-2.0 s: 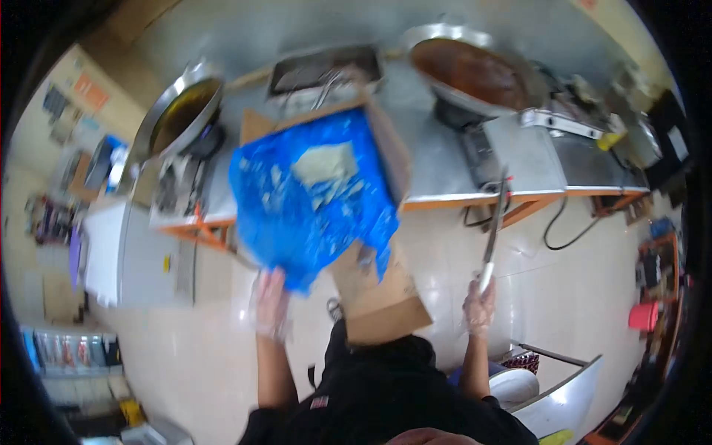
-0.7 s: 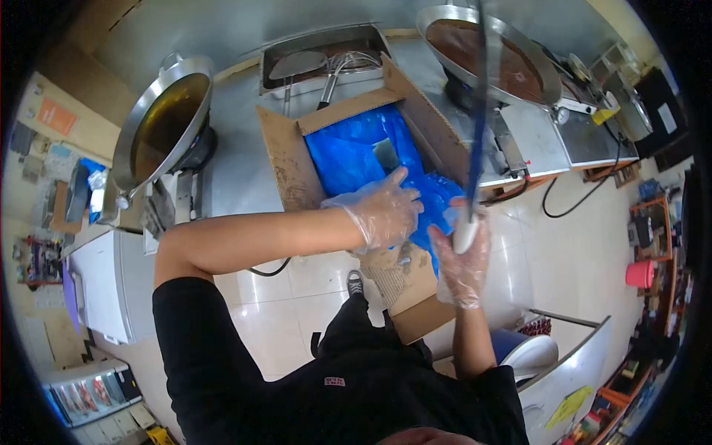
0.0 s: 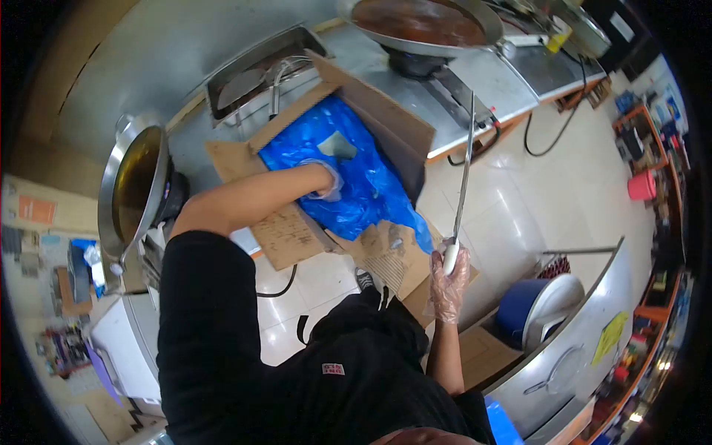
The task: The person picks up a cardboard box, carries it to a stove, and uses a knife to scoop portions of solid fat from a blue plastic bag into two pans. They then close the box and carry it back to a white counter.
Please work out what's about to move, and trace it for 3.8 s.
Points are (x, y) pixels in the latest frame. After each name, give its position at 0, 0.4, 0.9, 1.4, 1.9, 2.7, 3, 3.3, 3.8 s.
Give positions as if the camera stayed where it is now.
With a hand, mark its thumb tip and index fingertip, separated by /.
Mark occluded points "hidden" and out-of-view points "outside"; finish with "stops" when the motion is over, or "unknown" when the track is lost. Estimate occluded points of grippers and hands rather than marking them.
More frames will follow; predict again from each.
blue plastic bag: (345, 172) (340, 160) (338, 162) (342, 162) (330, 164) (326, 153) (343, 153) (322, 155) (311, 165)
long white-handled knife: (463, 189) (526, 229) (534, 243) (543, 259) (514, 268) (517, 267) (508, 299) (466, 241) (327, 185)
left hand: (340, 197)/(331, 186) (407, 211)/(414, 207) (381, 215)/(385, 205) (339, 207)/(335, 195) (347, 197)/(343, 180) (341, 207)/(339, 199) (360, 242)/(355, 232) (325, 199)/(323, 192) (265, 165)/(278, 155)
right hand: (439, 256)/(451, 244) (478, 279)/(486, 273) (484, 292)/(489, 288) (492, 303)/(497, 301) (477, 307)/(481, 306) (484, 308)/(488, 307) (503, 313)/(512, 300) (527, 276)/(530, 255) (357, 149)/(348, 133)

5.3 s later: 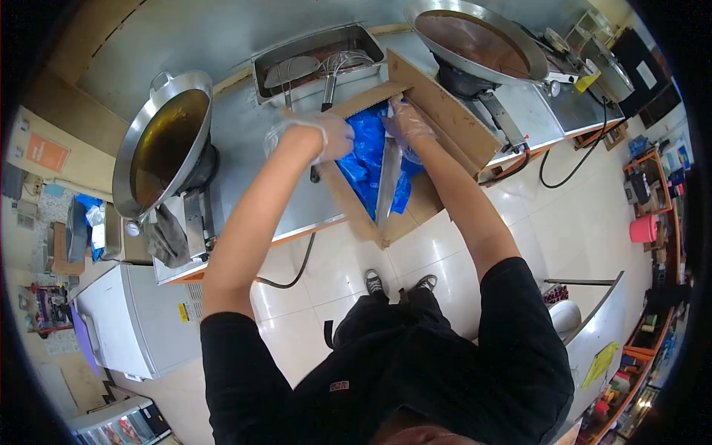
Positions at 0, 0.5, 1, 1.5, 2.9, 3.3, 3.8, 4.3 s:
brown cardboard box: (392, 154) (385, 154) (383, 163) (381, 160) (389, 165) (381, 168) (379, 168) (395, 168)
long white-handled knife: (388, 176) (388, 161) (384, 164) (385, 164) (377, 172) (401, 175) (416, 174) hidden
left hand: (347, 143)/(348, 136) (334, 113)/(333, 93) (324, 120)/(322, 111) (316, 126)/(313, 116) (349, 119)/(366, 105) (347, 140)/(361, 121) (356, 118)/(358, 114) (392, 78)/(396, 76)
right hand: (386, 121)/(392, 95) (381, 104)/(388, 78) (374, 103)/(380, 94) (379, 107)/(383, 98) (380, 103)/(382, 101) (397, 139)/(394, 125) (470, 185)/(479, 164) (464, 199)/(467, 183)

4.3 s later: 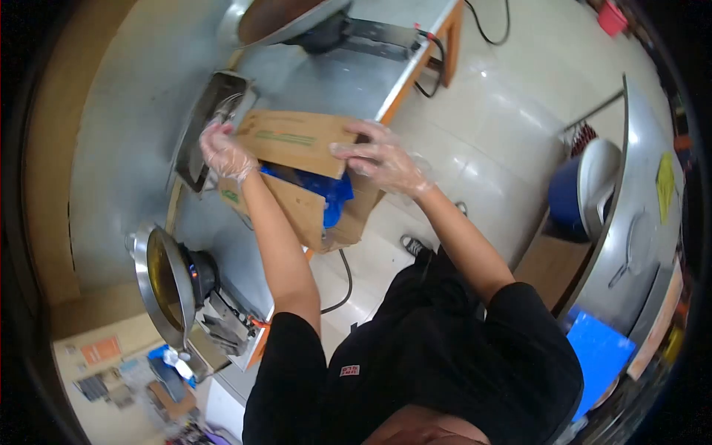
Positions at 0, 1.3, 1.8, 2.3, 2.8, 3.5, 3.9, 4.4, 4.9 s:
brown cardboard box: (300, 178) (258, 191) (333, 170) (296, 186) (285, 189) (287, 187) stops
stained folded cardboard piece: hidden (371, 179) (429, 177) (495, 233) (437, 222) (432, 240) (391, 232) (368, 206) (335, 213)
left hand: (215, 134)/(219, 126) (263, 178)/(245, 175) (308, 163)/(298, 146) (295, 174)/(289, 154) (289, 178)/(288, 154) (282, 179)/(284, 143) (288, 176)/(291, 139) (287, 174)/(284, 141) (290, 175)/(289, 156)
right hand: (356, 166)/(343, 150) (386, 195)/(387, 197) (464, 199)/(463, 194) (575, 225)/(577, 203) (535, 224)/(541, 207) (519, 275)/(528, 258) (442, 238)/(454, 229) (361, 226)/(367, 200) (324, 218)/(318, 199)

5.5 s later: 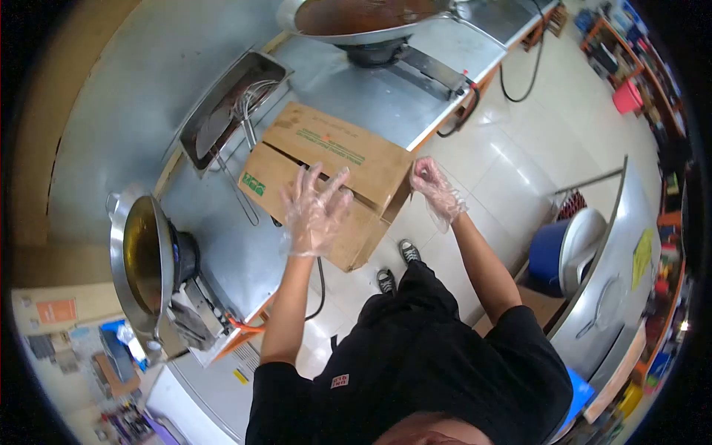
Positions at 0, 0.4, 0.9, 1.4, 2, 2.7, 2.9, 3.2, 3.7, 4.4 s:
brown cardboard box: (328, 184) (312, 183) (287, 215) (285, 241) (290, 246) (286, 403) (276, 436) outside outside (166, 444)
left hand: (352, 200)/(342, 174) (298, 209)/(255, 208) (303, 274)/(261, 296) (258, 304)/(256, 299) (331, 301)/(330, 272) (308, 412)/(307, 388) outside/(286, 432) outside outside outside
right hand: (411, 177)/(413, 165) (395, 206)/(370, 152) (291, 146)/(285, 119) (303, 169)/(301, 149) (254, 142)/(253, 161) (262, 360)/(258, 354) (245, 398)/(243, 393) (220, 420)/(222, 419) (195, 438)/(192, 432) (178, 441)/(170, 438)

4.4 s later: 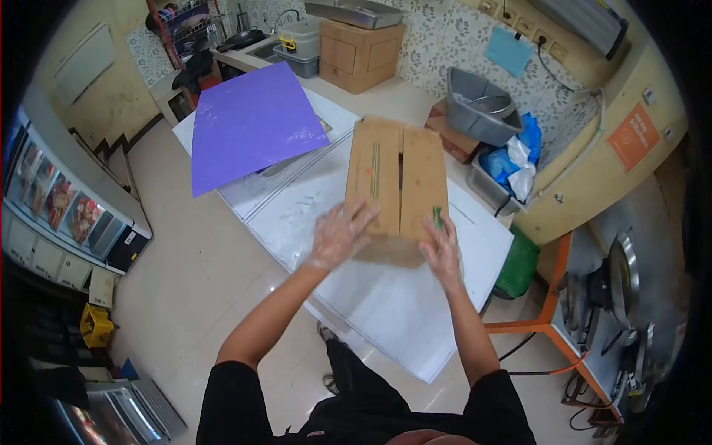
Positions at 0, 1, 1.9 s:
brown cardboard box: (397, 189) (378, 68) hidden
left hand: (365, 240)/(376, 210) (183, 239)/(192, 228) unknown
right hand: (421, 245)/(428, 221) (312, 204)/(309, 203) unknown

